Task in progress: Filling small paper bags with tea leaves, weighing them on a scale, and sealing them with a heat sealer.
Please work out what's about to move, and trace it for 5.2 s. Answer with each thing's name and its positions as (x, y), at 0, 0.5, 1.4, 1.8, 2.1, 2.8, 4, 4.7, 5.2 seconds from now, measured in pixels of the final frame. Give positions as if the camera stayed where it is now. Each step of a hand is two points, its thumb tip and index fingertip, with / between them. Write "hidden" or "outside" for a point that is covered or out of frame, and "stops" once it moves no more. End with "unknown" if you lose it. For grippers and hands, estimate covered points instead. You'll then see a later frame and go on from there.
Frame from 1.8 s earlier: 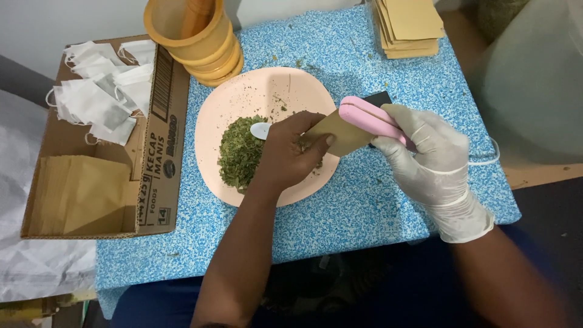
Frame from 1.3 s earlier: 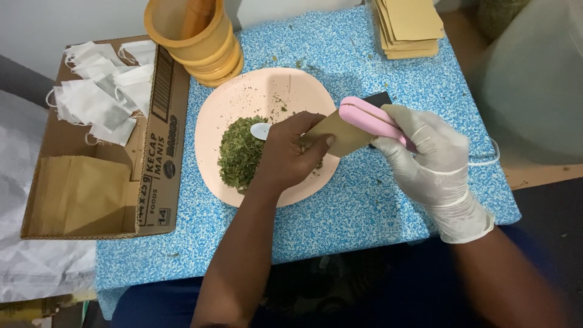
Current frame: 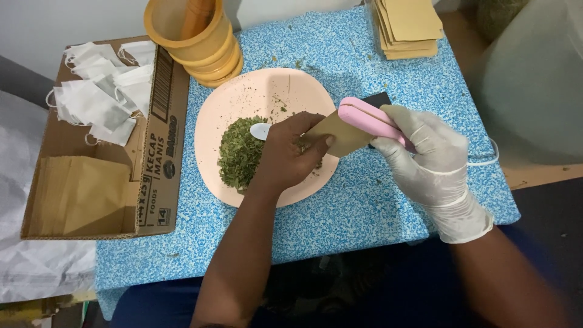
pink heat sealer: (394, 132) (394, 133) (434, 97) (436, 98) (441, 111) (441, 111) hidden hidden hidden
brown paper pouch: (342, 134) (342, 134) (312, 97) (311, 95) (319, 96) (318, 130) (72, 169) (85, 192) (97, 181)
left hand: (330, 137)/(332, 124) (330, 138)/(332, 125) (305, 113)/(301, 101) (307, 113)/(302, 100) (316, 115)/(312, 101) (287, 109)/(282, 96) (2, 222)/(5, 222) (57, 230)/(40, 227) (76, 221)/(31, 202)
right hand: (376, 133)/(384, 112) (376, 133)/(385, 112) (426, 103)/(441, 98) (400, 87)/(432, 89) (354, 127)/(358, 92) (353, 129)/(346, 112) (82, 128)/(80, 131) (95, 144)/(91, 144) (108, 189)/(94, 157)

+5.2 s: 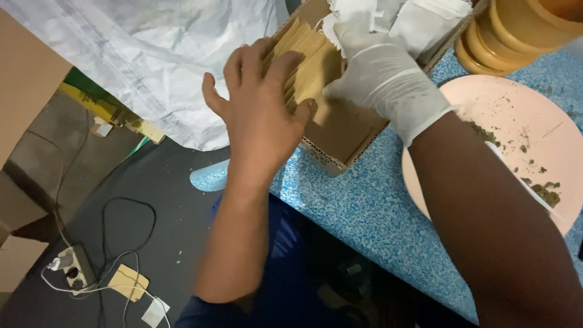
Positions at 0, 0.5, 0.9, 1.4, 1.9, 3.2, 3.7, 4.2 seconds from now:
left hand: (308, 108)/(297, 62) (299, 105)/(300, 65) (311, 106)/(301, 66) (310, 77)/(302, 53) (286, 32)/(278, 17) (276, 28)/(271, 13) (271, 27)/(265, 12) (286, 32)/(281, 13)
right hand: (328, 94)/(345, 54) (328, 92)/(339, 67) (351, 83)/(349, 31) (442, 19)/outside (437, 9)/(438, 8) unknown

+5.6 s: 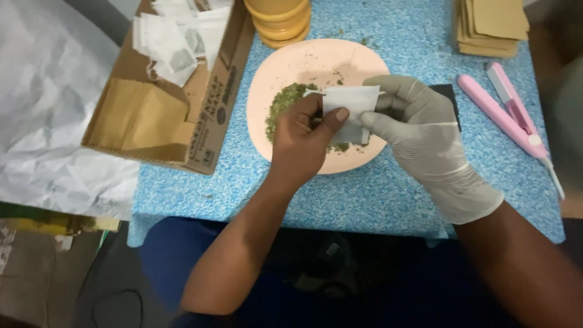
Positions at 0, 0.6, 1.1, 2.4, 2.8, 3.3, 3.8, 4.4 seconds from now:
white filled tea bag: (349, 114) (409, 65) (399, 79) (429, 109) (427, 114) (436, 106) (429, 108) (421, 106)
left hand: (343, 110)/(341, 117) (399, 69)/(396, 74) (392, 84)/(387, 89) (414, 107)/(412, 105) (403, 92)/(409, 72) (404, 93)/(405, 87) (412, 100)/(409, 96) (409, 103)/(390, 60)
right hand: (363, 119)/(365, 84) (485, 120)/(472, 108) (470, 127)/(455, 108) (437, 126)/(440, 114) (442, 123)/(443, 109) (449, 119)/(452, 113) (437, 124)/(440, 119) (429, 123)/(434, 97)

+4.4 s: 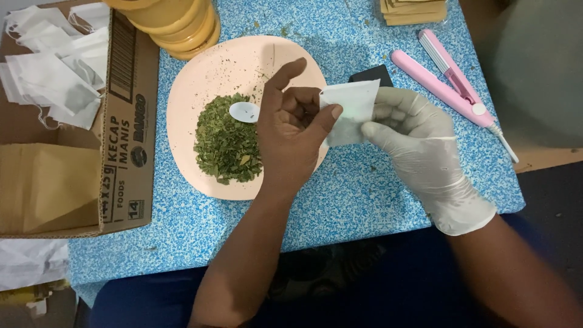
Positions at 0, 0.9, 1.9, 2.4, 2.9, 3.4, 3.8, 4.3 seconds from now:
white filled tea bag: (349, 112) (385, 69) (376, 82) stops
left hand: (337, 109)/(302, 65) (311, 97)/(295, 67) stops
right hand: (363, 128)/(363, 95) (401, 81)/(411, 47) (416, 68)/(411, 57) (433, 73)/(432, 53) (440, 71)/(435, 57) stops

